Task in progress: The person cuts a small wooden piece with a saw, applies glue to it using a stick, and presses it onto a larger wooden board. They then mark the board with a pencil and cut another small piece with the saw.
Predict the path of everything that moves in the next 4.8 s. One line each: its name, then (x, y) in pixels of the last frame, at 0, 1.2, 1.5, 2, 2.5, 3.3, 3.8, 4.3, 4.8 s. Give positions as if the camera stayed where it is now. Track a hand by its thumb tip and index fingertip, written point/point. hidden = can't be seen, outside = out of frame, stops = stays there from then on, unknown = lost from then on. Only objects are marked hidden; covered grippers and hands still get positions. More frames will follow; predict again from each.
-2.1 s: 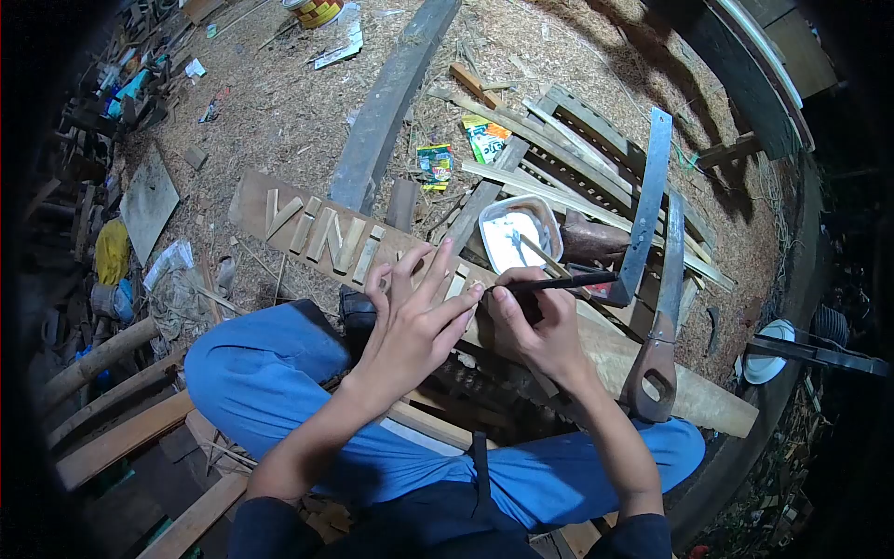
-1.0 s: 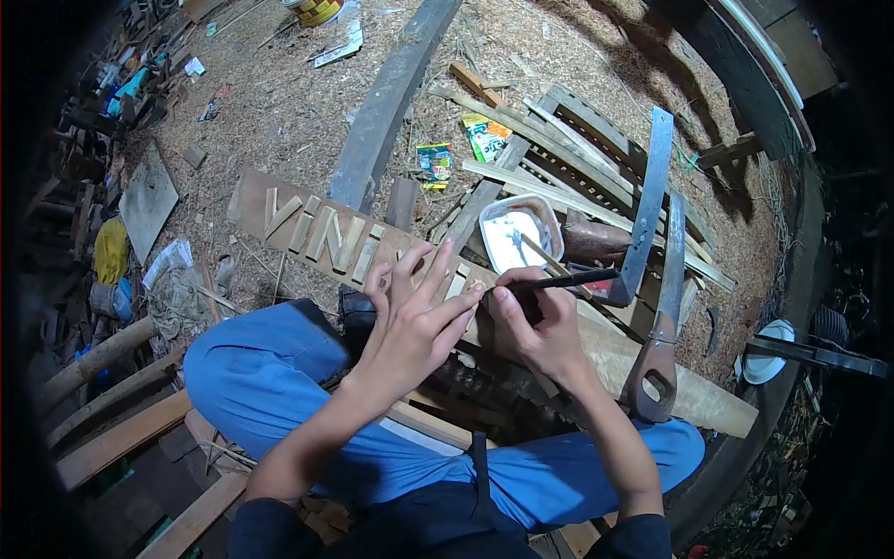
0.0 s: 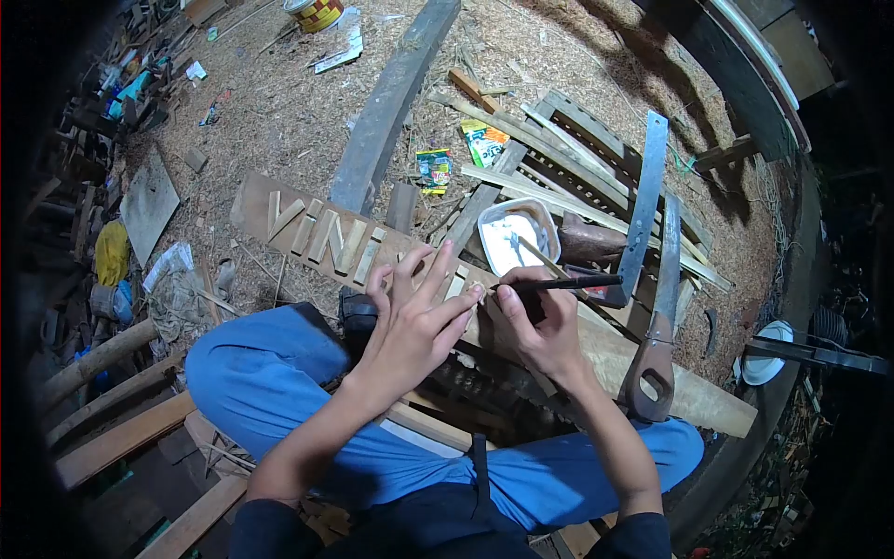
black pencil: (559, 284) (577, 328) (581, 338) (581, 338) (581, 338) (639, 291) (628, 277) (609, 287) (609, 287)
short thin wooden strip: (511, 340) (510, 335) (506, 333) (521, 320) (513, 366) (530, 334) (544, 334) (567, 341) (622, 385)
hand saw with brown wooden handle: (665, 305) (665, 305) (665, 305) (665, 305) (665, 305) (665, 305) (665, 305) (664, 304) (677, 333)
left hand: (460, 317)/(475, 292) (466, 310)/(473, 277) (468, 315)/(473, 282) (482, 331)/(495, 305) (517, 360)/(528, 336) (526, 350)/(543, 333) (543, 346)/(563, 322) (562, 348)/(571, 317) (615, 382)/(631, 367)
right hand: (501, 289)/(501, 279) (569, 352)/(569, 332) (531, 356)/(542, 339) (539, 352)/(555, 341) (538, 375)/(553, 360) (622, 314)/(631, 293) (617, 299)/(629, 272) (632, 368)/(666, 343) (660, 402)/(693, 383)

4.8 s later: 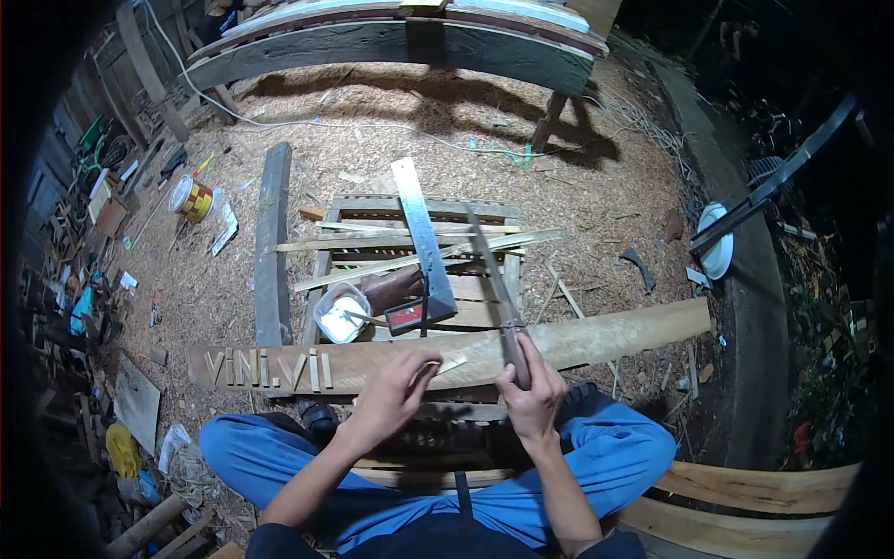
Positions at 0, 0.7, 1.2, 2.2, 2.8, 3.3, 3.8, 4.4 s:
short thin wooden strip: (439, 369) (479, 324) (477, 315) stops
hand saw with brown wooden handle: (504, 302) (535, 336) (533, 336) (523, 345) (530, 345) (529, 351) (531, 359) (527, 339)
left hand: (429, 370)/(437, 352) (519, 345)/(523, 330) (521, 344)/(520, 333) (509, 350)/(514, 338) (509, 354)/(518, 337) stops
right hand: (506, 364)/(525, 330) (542, 410)/(557, 387) (540, 408)/(547, 387) (518, 416)/(534, 391) (538, 416)/(548, 392) (537, 425)/(548, 401) (543, 432)/(553, 409) (537, 410)/(548, 387)

